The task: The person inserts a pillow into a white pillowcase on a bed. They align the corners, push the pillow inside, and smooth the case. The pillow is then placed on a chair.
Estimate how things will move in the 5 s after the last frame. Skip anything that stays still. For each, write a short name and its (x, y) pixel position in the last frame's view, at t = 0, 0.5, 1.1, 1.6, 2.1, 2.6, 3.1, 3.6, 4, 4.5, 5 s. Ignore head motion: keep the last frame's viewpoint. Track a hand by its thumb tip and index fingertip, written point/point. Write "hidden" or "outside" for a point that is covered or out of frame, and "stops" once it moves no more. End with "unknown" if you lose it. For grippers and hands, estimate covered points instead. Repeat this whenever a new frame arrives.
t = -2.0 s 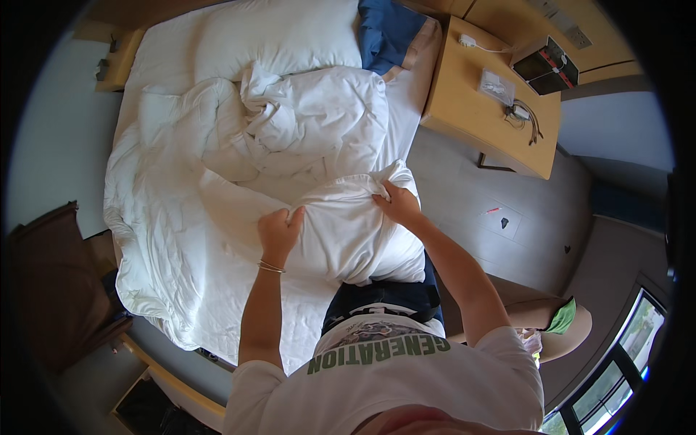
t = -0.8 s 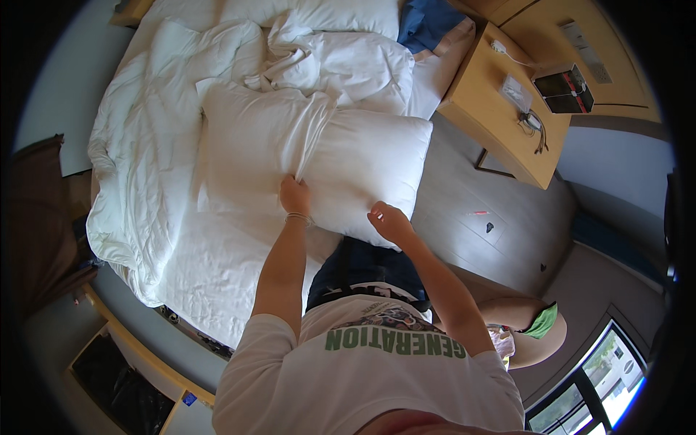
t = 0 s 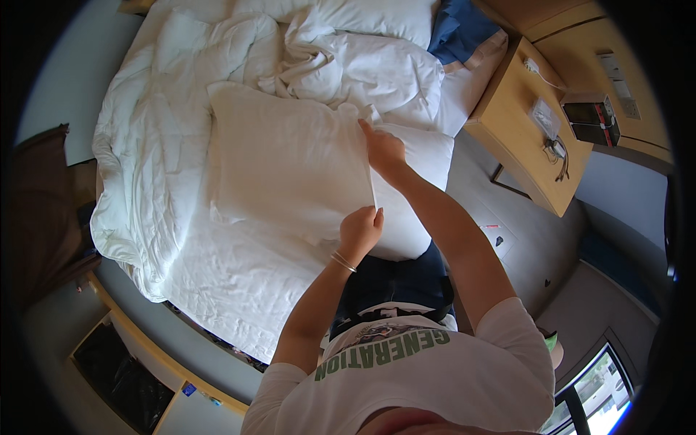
white pillow: (375, 179) (401, 197) (400, 190) (391, 207) (342, 303) (326, 233) (335, 190) (367, 231) (350, 267) (344, 242) (331, 241)
white pillowcase: (294, 158) (303, 163) (303, 160) (277, 163) (152, 273) (230, 189) (232, 140) (261, 164) (188, 203) (189, 201) (202, 198)
left hand: (380, 211)/(371, 221) (380, 231)/(374, 238) (349, 234)/(345, 236) (332, 228)/(332, 231) (189, 258)/(209, 261) (278, 215)/(273, 215) (279, 195)/(283, 188) (350, 252)/(313, 214) (192, 238)/(199, 210) (176, 255)/(181, 228) (224, 274)/(216, 240)
right hand: (372, 144)/(363, 126) (400, 162)/(404, 146) (386, 240)/(386, 229) (352, 220)/(366, 226) (291, 174)/(268, 180) (298, 207)/(304, 200) outside (458, 84)/(445, 151) (326, 186)/(339, 183) (265, 192)/(268, 165) (218, 178)/(214, 173)

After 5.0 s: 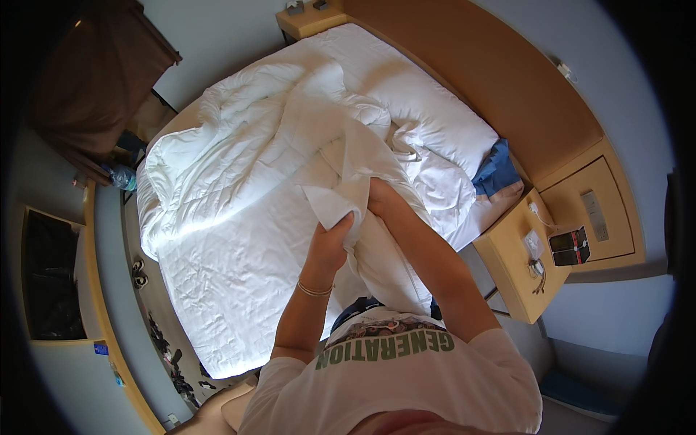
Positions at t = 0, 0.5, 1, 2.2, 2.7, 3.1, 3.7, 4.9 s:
white pillow: (386, 256) (393, 242) (406, 249) (376, 243) (374, 253) (388, 262) (388, 243) (425, 190)
white pillowcase: (343, 174) (347, 177) (377, 161) (343, 183) (323, 194) (351, 197) (390, 193) (412, 184)
left hand: (348, 212)/(348, 195) (328, 218)/(321, 213) (385, 191)/(381, 197) (327, 188)/(327, 206) (357, 216)/(350, 204) (387, 226)/(380, 215) (383, 227)/(373, 213) (372, 234)/(363, 226)
right hand: (346, 175)/(337, 174) (407, 161)/(395, 155) (413, 174)/(404, 170) (377, 216)/(386, 188) (351, 216)/(338, 196) (390, 221)/(401, 183) (415, 171)/(427, 166) (415, 226)/(411, 198)

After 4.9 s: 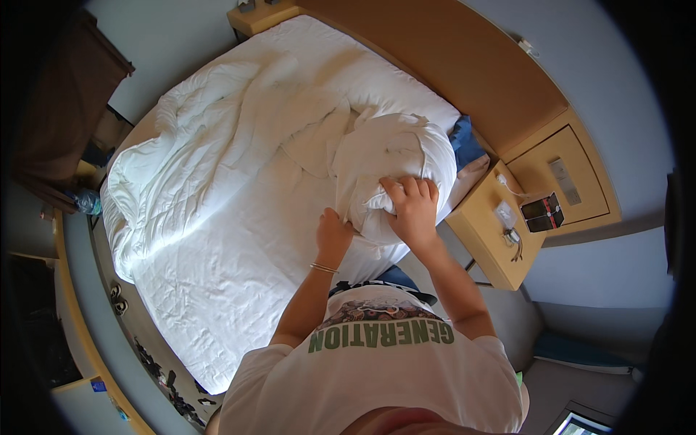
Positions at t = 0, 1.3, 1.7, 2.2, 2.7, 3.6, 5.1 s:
white pillow: (394, 174) (331, 188) (344, 232) (328, 204) (322, 195) (337, 193) (336, 208)
white pillowcase: (381, 169) (298, 176) (316, 191) (303, 185) (313, 182) (327, 179) (324, 189)
left hand: (344, 224)/(335, 217) (370, 185)/(372, 183) (299, 209)/(302, 191) (336, 202)/(332, 194) (296, 218)/(291, 216) (330, 180)/(320, 174) (296, 209)/(278, 192)
right hand: (389, 211)/(383, 184) (345, 161)/(336, 129) (344, 197)/(349, 175) (339, 191)/(338, 156) (352, 183)/(366, 165) (356, 208)/(342, 191) (385, 195)/(383, 183)

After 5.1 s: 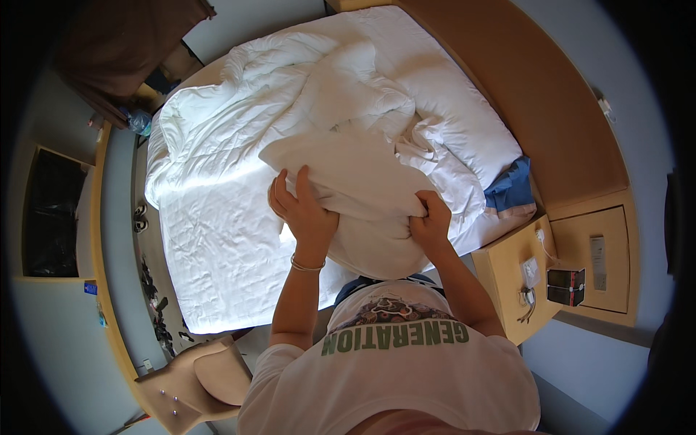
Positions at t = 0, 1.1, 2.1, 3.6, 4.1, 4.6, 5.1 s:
white pillow: (359, 207) (357, 179) (352, 161) (354, 183) (353, 244) (348, 248) (362, 242)
white pillowcase: (353, 185) (358, 174) (352, 161) (354, 183) (353, 244) (348, 248) (362, 242)
left hand: (320, 195)/(307, 174) (344, 209)/(341, 202) (351, 211)/(348, 210) (365, 170)/(360, 194) (378, 262)/(371, 270) (372, 278)/(367, 281) (374, 286)/(373, 295)
right hand: (413, 210)/(415, 198) (399, 224)/(396, 216) (395, 235)/(393, 222) (418, 255)/(417, 243) (401, 284)/(405, 281) (385, 278)/(388, 279) (368, 281)/(364, 283)

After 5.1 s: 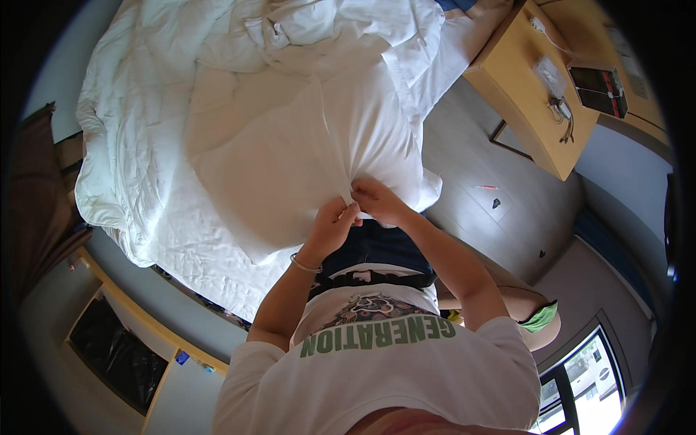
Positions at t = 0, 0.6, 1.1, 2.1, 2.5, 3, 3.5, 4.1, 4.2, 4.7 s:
white pillow: (310, 158) (304, 156) (299, 160) (289, 159) (287, 166) (238, 154) (289, 126) (310, 128) (314, 128) (335, 103)
white pillowcase: (310, 158) (304, 156) (299, 160) (289, 159) (287, 166) (238, 154) (289, 126) (310, 128) (314, 128) (335, 103)
left hand: (358, 203)/(364, 211) (381, 161)/(379, 159) (310, 172)/(288, 155) (312, 170)/(293, 154) (274, 177)/(255, 149) (237, 209)/(230, 203) (313, 163)/(290, 144) (312, 131)/(291, 115) (311, 132)/(290, 116) (310, 150)/(291, 134)
right hand: (350, 194)/(348, 198) (369, 156)/(373, 156) (351, 116)/(357, 118) (306, 118)/(308, 88) (316, 154)/(336, 143) (342, 185)/(341, 179) (334, 147)/(324, 120) (320, 123)/(314, 101) (316, 123)/(311, 100) (403, 133)/(434, 134)

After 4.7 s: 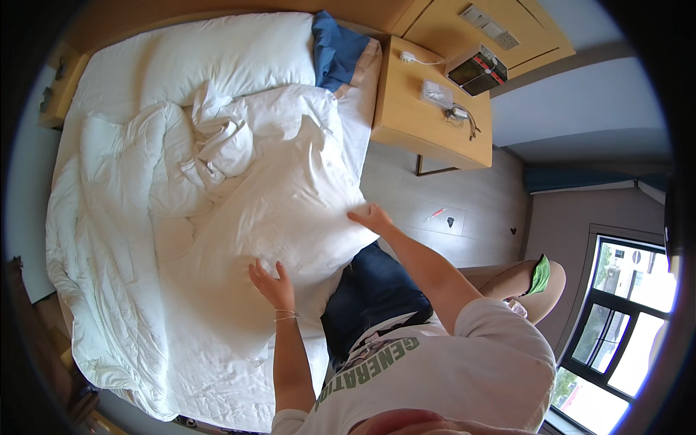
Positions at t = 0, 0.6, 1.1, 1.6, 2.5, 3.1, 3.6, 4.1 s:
white pillow: (283, 217) (269, 245) (558, 272) (575, 342) (505, 358) (511, 339) (511, 322) hidden
white pillowcase: (283, 217) (269, 245) (558, 272) (575, 342) (505, 358) (511, 339) (511, 322) hidden
left hand: (278, 265)/(256, 258) (256, 304)/(256, 282) (322, 258)/(314, 214) (552, 276)/(536, 247) (455, 309)/(469, 289) (467, 302)/(470, 280) (414, 218)/(408, 214) (305, 192)/(290, 195)
right hand: (346, 214)/(370, 201) (314, 273)/(301, 269) (513, 250)/(494, 236) (496, 355)/(499, 344) (472, 334)/(481, 332) (465, 310)/(480, 302) (415, 243)/(422, 232) (334, 157)/(331, 136)

